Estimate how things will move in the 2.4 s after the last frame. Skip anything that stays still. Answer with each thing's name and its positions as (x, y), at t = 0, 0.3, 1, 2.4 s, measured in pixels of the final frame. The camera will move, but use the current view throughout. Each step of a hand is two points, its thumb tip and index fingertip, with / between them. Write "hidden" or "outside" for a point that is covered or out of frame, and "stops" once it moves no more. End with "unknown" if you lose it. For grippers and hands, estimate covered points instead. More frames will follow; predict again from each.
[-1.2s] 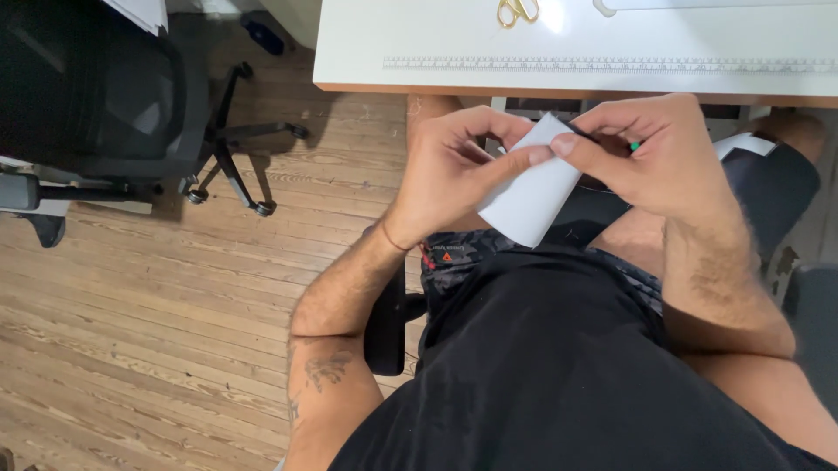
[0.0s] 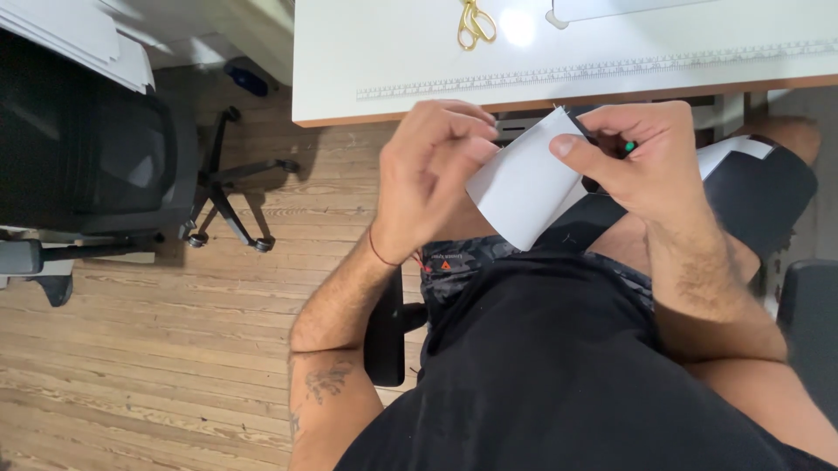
white and black fabric piece: (526, 183) (536, 186) (528, 194) (503, 195)
small tool with green tip: (628, 147) (628, 149) (589, 164) (575, 165)
left hand: (479, 140)/(489, 143) (526, 159)/(523, 144) (502, 159)/(505, 153) (485, 162)/(480, 156)
right hand: (555, 138)/(558, 138) (552, 146)/(554, 142) (521, 162)/(561, 184) (511, 160)/(499, 156)

